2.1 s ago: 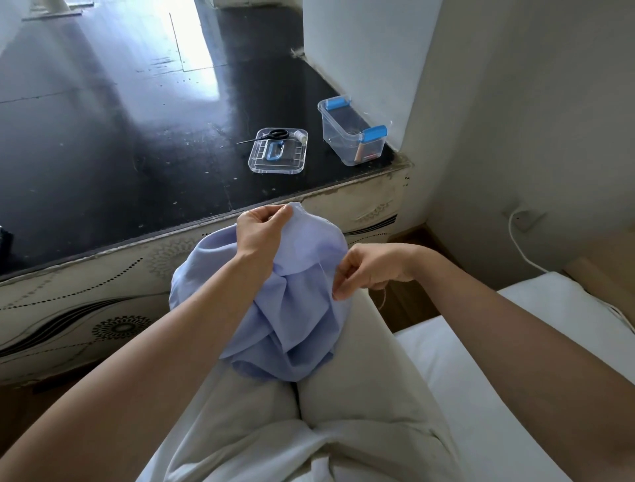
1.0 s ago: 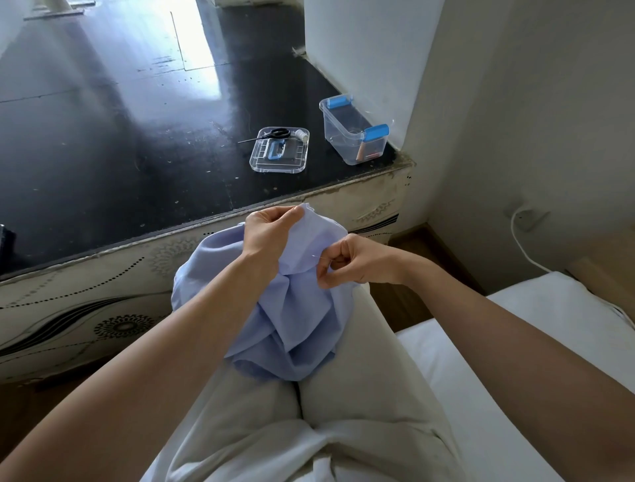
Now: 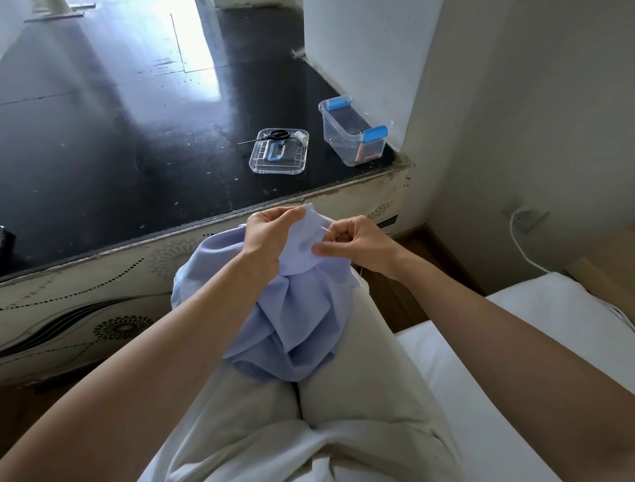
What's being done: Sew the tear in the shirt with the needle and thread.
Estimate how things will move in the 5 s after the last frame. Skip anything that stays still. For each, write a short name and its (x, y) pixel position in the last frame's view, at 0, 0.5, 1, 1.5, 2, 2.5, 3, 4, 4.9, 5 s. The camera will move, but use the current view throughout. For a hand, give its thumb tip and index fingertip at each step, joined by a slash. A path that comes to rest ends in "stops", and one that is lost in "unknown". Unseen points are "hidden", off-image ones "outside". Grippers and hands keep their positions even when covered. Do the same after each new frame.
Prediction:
sewing needle with white thread: (326, 231) (329, 209) (323, 215) (331, 215) (331, 216) (334, 218) (332, 225) (329, 232) stops
left hand: (304, 205)/(303, 210) (313, 210)/(312, 215) (319, 221)/(320, 222) (302, 228)/(300, 225) (303, 222)/(305, 221) (307, 229)/(312, 220) (303, 224)/(313, 218) (310, 225)/(313, 226) (305, 228)/(313, 233) (307, 229)/(314, 234)
right hand: (312, 246)/(322, 253) (309, 220)/(320, 221) (317, 219)/(312, 211) (321, 224)/(322, 225) (320, 221)/(320, 224) (323, 225)/(323, 227) (336, 221)/(325, 220) (328, 235)/(315, 230) (331, 228)/(324, 235) (331, 230)/(324, 237)

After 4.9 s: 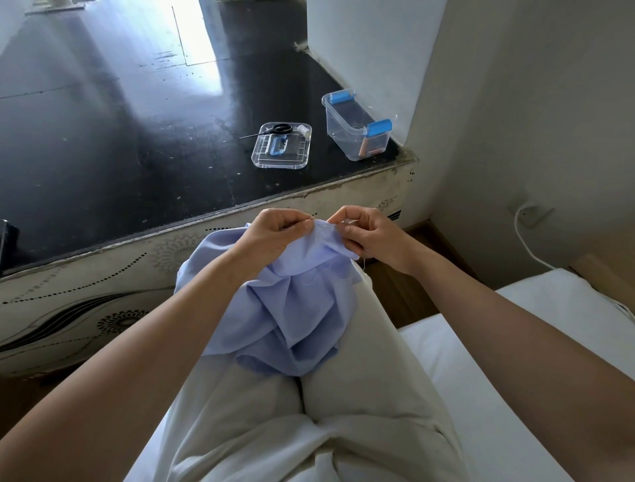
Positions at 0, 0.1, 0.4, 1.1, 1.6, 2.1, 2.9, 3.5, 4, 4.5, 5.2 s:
sewing needle with white thread: (332, 225) (332, 225) (330, 226) (329, 225) (331, 224) (324, 218) (313, 222) (372, 218) (329, 213) (325, 229) (322, 213)
left hand: (308, 223)/(317, 227) (310, 224)/(317, 229) (314, 227)/(321, 231) (316, 226)/(323, 230) (312, 220)/(318, 227) (321, 221)/(324, 229) (321, 228)/(324, 236) (289, 196)/(291, 201) (297, 199)/(298, 206) (288, 200)/(293, 206) (290, 196)/(294, 203)
right hand: (334, 223)/(327, 230) (334, 224)/(327, 231) (334, 226)/(329, 238) (332, 225)/(329, 236) (335, 222)/(329, 226) (326, 220)/(323, 214) (310, 212)/(309, 210) (370, 219)/(373, 215) (309, 220)/(323, 216) (316, 233)/(323, 236) (324, 212)/(325, 214)

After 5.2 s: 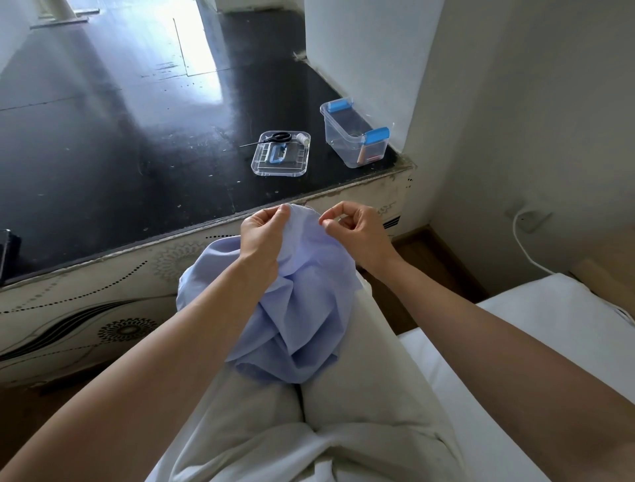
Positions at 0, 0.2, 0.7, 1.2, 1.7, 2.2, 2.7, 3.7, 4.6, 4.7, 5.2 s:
sewing needle with white thread: (320, 221) (321, 209) (310, 257) (322, 207) (325, 231) (327, 229) (332, 219) (328, 220) (340, 221) (341, 221) (346, 217)
left hand: (288, 204)/(292, 211) (300, 209)/(305, 214) (300, 206)/(300, 210) (313, 209)/(311, 213) (303, 209)/(302, 212) (301, 205)/(301, 208) (308, 223)/(314, 228) (310, 228)/(312, 228) (298, 228)/(301, 223) (297, 224)/(300, 221) (298, 216)/(298, 225)
right hand: (322, 219)/(323, 222) (303, 220)/(313, 222) (312, 274)/(313, 277) (309, 213)/(321, 218) (312, 244)/(318, 248) (320, 234)/(327, 239) (329, 224)/(331, 238) (315, 224)/(318, 228) (329, 221)/(329, 226) (330, 220)/(330, 225) (333, 215)/(331, 223)

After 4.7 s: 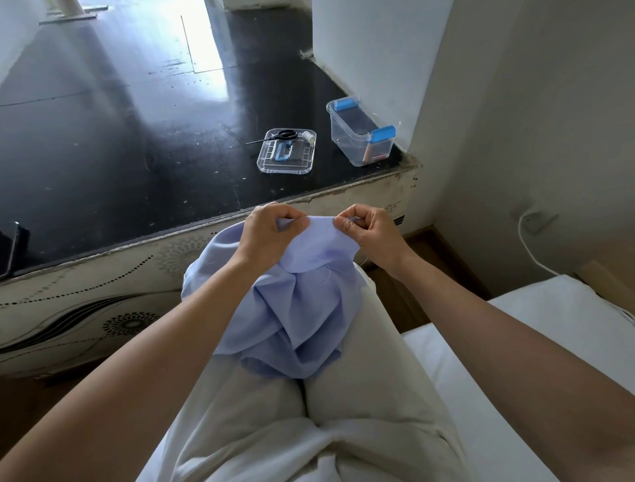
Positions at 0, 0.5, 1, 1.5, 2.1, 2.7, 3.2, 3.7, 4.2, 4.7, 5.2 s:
sewing needle with white thread: (347, 219) (352, 215) (353, 215) (355, 206) (339, 224) (338, 229) (336, 228) (335, 227) (329, 221) (327, 210) (321, 221)
left hand: (303, 220)/(306, 218) (304, 213)/(304, 221) (318, 218)/(319, 215) (314, 216)/(321, 218) (313, 215)/(319, 217) (314, 221)/(318, 223) (312, 219)/(313, 219) (316, 225)/(324, 227) (319, 219)/(326, 226) (325, 213)/(327, 224) (328, 223)/(326, 234)
right hand: (335, 217)/(336, 222) (339, 212)/(337, 221) (338, 214)/(337, 222) (358, 210)/(351, 198) (346, 221)/(333, 219) (335, 229)/(321, 220) (341, 226)/(335, 229) (339, 227)/(333, 232) (332, 224)/(329, 226) (328, 215)/(329, 203) (323, 210)/(318, 214)

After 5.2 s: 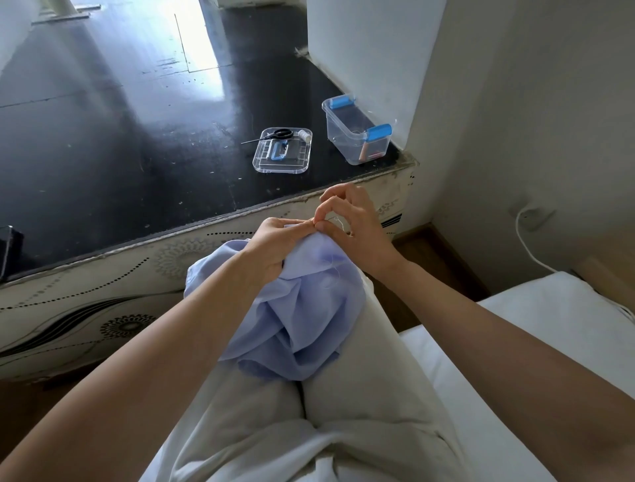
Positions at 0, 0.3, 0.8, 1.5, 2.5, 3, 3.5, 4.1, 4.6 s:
sewing needle with white thread: (316, 222) (316, 222) (340, 245) (309, 209) (313, 257) (316, 205) (308, 251) (325, 209) (313, 220)
left hand: (323, 224)/(321, 235) (319, 225)/(319, 234) (285, 201)/(284, 208) (305, 204)/(303, 215) (296, 202)/(293, 214) (308, 201)/(302, 216) (299, 201)/(294, 215) (306, 204)/(305, 215) (307, 206)/(305, 218)
right hand: (318, 211)/(313, 214) (318, 207)/(316, 209) (341, 254)/(348, 258) (302, 209)/(314, 209) (315, 279)/(313, 280) (305, 210)/(315, 213) (306, 255)/(306, 257) (322, 208)/(326, 219) (308, 222)/(311, 226)

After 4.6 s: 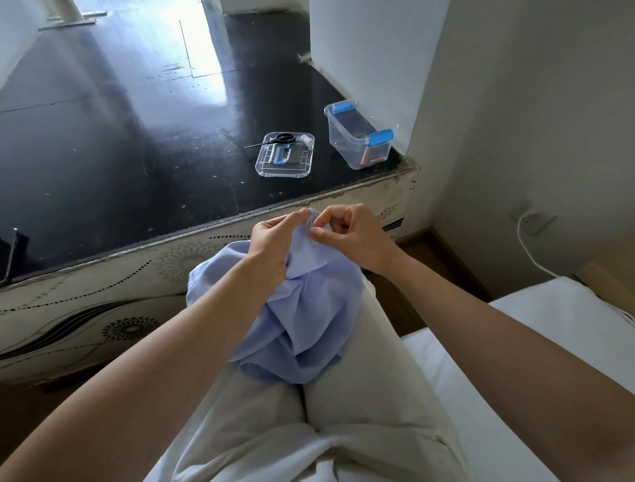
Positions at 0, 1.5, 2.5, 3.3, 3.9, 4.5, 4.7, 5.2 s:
sewing needle with white thread: (316, 225) (352, 206) (338, 225) (341, 220) (339, 224) (329, 230) (329, 232) (328, 237)
left hand: (309, 210)/(308, 222) (292, 216)/(296, 222) (303, 236)/(306, 233) (304, 229)/(307, 233) (305, 230)/(310, 224) (303, 226)/(308, 220) (301, 224)/(307, 224) (297, 227)/(302, 228)
right hand: (310, 226)/(313, 230) (350, 207)/(346, 209) (322, 230)/(320, 235) (320, 227)/(320, 235) (338, 221)/(329, 217) (329, 227)/(319, 224) (327, 228)/(315, 224) (328, 234)/(316, 230)

